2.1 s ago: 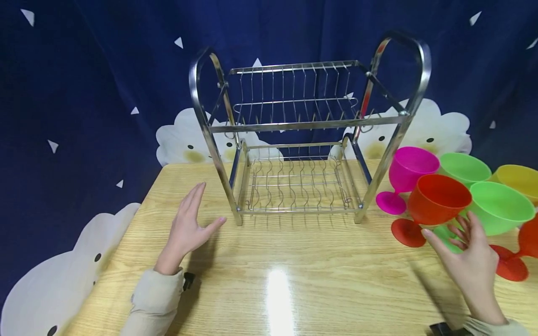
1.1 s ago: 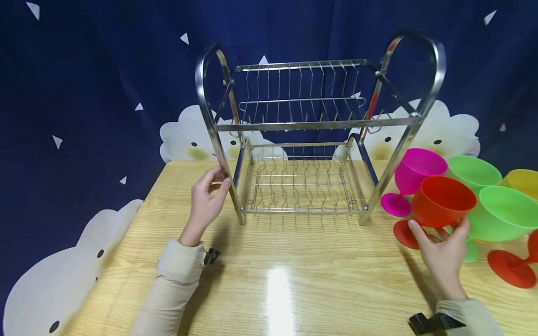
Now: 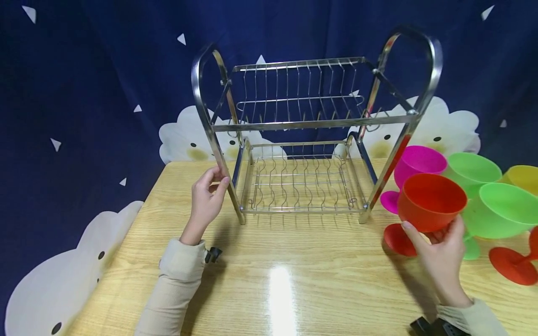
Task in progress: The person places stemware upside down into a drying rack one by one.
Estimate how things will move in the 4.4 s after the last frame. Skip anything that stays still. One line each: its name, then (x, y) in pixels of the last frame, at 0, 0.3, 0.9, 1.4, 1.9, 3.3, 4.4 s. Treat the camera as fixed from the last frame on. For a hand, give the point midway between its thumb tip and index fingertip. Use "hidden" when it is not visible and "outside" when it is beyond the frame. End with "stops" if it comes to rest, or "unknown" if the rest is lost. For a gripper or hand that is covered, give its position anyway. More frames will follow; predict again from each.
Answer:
red plastic goblet: (428, 209) (414, 209) (371, 210) (335, 208) (326, 210) (328, 198) (341, 203)
left hand: (230, 174) (230, 175) (235, 182) (284, 193) (314, 209) (300, 198) (269, 195)
right hand: (425, 217) (413, 218) (375, 214) (342, 214) (331, 210) (350, 192) (367, 191)

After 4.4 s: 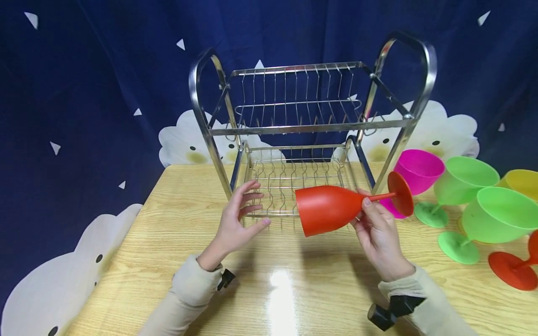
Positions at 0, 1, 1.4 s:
red plastic goblet: (338, 207) (363, 187) (348, 146)
left hand: (266, 198) (227, 177) (228, 178)
right hand: (364, 195) (392, 159) (380, 110)

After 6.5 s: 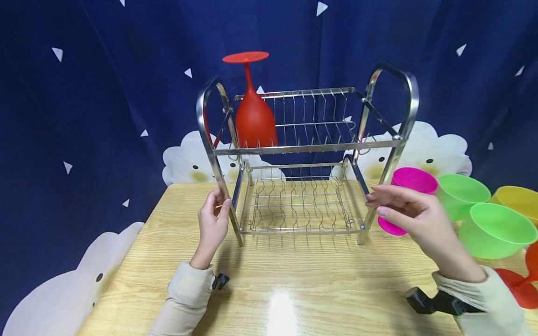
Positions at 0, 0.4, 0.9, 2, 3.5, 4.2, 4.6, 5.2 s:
pink plastic goblet: (411, 184) (411, 184) (411, 184) (404, 193) (400, 216) (340, 234) (326, 237) (319, 241)
left hand: (231, 195) (231, 196) (231, 196) (231, 196) (231, 197) (243, 204) (283, 218) (308, 235)
right hand: (377, 199) (400, 202) (412, 202) (409, 195) (407, 218) (351, 234) (333, 239) (320, 244)

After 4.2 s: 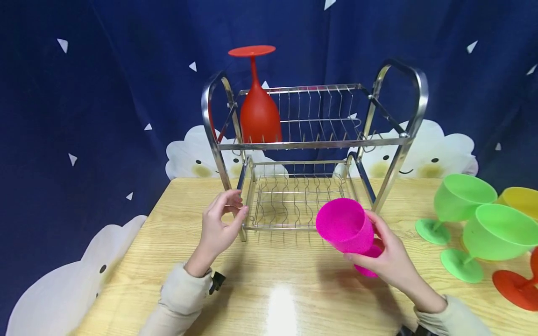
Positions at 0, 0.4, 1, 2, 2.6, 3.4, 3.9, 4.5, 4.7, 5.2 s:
pink plastic goblet: (350, 231) (333, 234) (324, 239) (315, 215) (320, 217) (330, 223) (348, 220) (351, 202) (351, 187) (350, 113)
left hand: (247, 200) (287, 215) (311, 233) (291, 218) (297, 222) (276, 219) (234, 198) (233, 187) stops
right hand: (354, 232) (336, 237) (323, 241) (337, 225) (345, 207) (356, 208) (375, 200) (379, 173) (381, 154) (380, 71)

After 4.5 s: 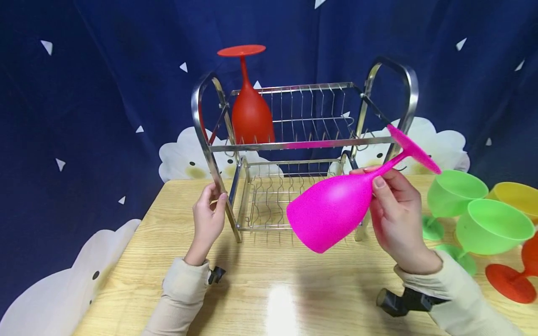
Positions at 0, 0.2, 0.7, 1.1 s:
pink plastic goblet: (343, 203) (343, 187) (340, 112) (328, 71)
right hand: (371, 172) (372, 153) (369, 69) (351, 31)

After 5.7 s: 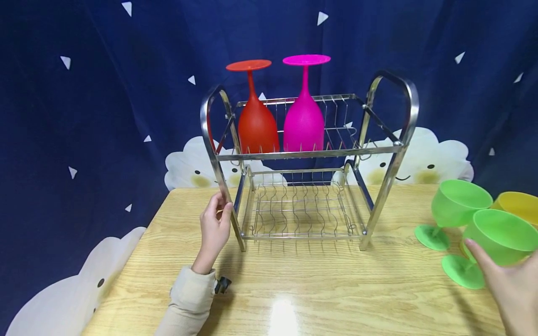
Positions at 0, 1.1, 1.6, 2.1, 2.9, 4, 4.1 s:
green plastic goblet: (495, 242) (485, 241) (466, 235) (424, 234) (383, 226) (333, 241) (331, 241)
left hand: (233, 198) (233, 199) (233, 199) (233, 199) (227, 198) (327, 237) (328, 237)
right hand: (503, 232) (500, 228) (483, 228) (440, 225) (391, 220) (334, 234) (333, 234)

